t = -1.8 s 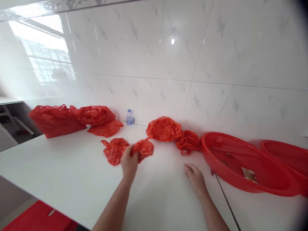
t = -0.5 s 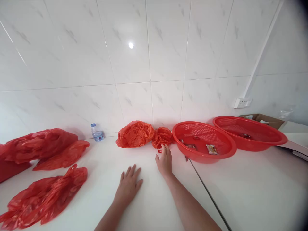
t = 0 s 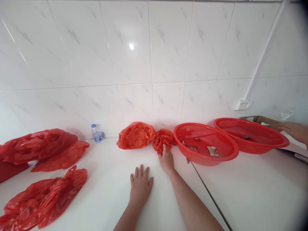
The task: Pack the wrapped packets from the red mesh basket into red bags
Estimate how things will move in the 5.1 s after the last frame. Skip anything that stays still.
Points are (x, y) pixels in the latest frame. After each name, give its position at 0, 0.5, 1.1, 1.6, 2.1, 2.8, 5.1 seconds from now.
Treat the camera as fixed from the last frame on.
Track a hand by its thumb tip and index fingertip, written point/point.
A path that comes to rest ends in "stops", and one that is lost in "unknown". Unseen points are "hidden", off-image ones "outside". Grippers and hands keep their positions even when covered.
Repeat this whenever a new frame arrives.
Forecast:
thin red plastic bag with handles: (163, 141) (163, 146) (165, 149) (174, 175) (184, 176) (166, 167) (152, 173)
left hand: (149, 178)/(148, 168) (148, 179)/(148, 169) (150, 181)/(149, 164) (163, 171)/(158, 157) (160, 177)/(163, 161) (138, 173)/(139, 172) unknown
right hand: (161, 154)/(162, 146) (166, 155)/(166, 151) (176, 155)/(171, 154) (180, 181)/(175, 177) (196, 171)/(188, 179) (203, 171)/(197, 167) (168, 175)/(167, 174)

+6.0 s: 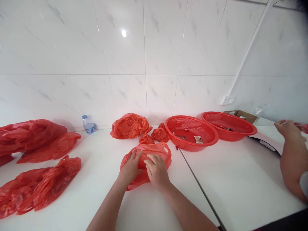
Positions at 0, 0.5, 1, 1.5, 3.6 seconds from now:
thin red plastic bag with handles: (146, 163) (144, 165) (141, 166) (139, 166) (143, 169)
red mesh basket: (191, 133) (191, 133) (191, 133) (202, 143) (215, 164)
left hand: (138, 169)/(141, 152) (146, 170)/(148, 162) (147, 177)/(147, 164) (147, 175)/(146, 164) (125, 160)/(125, 158)
right hand: (150, 164)/(146, 162) (152, 163)/(153, 161) (179, 143)/(179, 136) (198, 176)/(194, 169) (206, 175)/(205, 179)

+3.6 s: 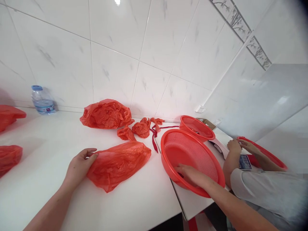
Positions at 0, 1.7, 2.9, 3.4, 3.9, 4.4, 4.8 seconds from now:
left hand: (98, 153)/(97, 151) (97, 151)/(99, 151) (101, 152)/(100, 148) (104, 155)/(104, 148) (100, 151)/(100, 148) (94, 149)/(96, 146) (103, 158)/(103, 151)

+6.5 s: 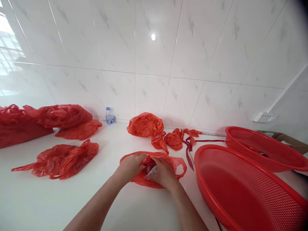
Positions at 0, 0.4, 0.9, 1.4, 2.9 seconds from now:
bunch of wrapped packets: (151, 168) (152, 165) (153, 161) stops
left hand: (142, 165)/(147, 163) (146, 170)/(153, 165) (142, 157)/(146, 157) (141, 157)/(148, 155) (145, 159)/(150, 155)
right hand: (149, 177)/(151, 157) (158, 166)/(157, 161) (166, 157)/(163, 162) (166, 157)/(162, 162) (160, 157)/(159, 156)

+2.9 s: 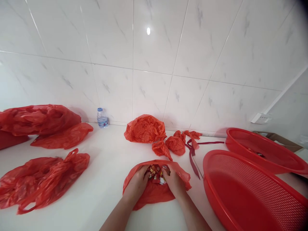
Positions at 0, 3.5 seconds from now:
thin red plastic bag with handles: (156, 184) outside
bunch of wrapped packets: (157, 173) outside
left hand: (148, 171)/(153, 166) outside

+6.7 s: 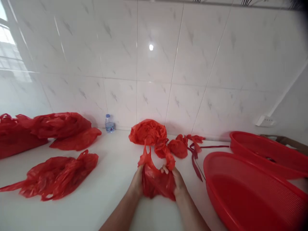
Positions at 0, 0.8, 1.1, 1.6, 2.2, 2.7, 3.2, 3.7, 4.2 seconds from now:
thin red plastic bag with handles: (157, 178) (160, 184) (164, 186) (161, 192) (159, 192) (165, 191) (158, 181) (152, 178) (89, 166)
right hand: (169, 163)/(168, 169) (161, 167)/(159, 171) (158, 170)/(157, 170) (167, 168)/(159, 174) (162, 173)/(160, 170) (175, 166)/(173, 161) (182, 165)/(182, 164) (169, 169)/(168, 171) (170, 167)/(168, 166)

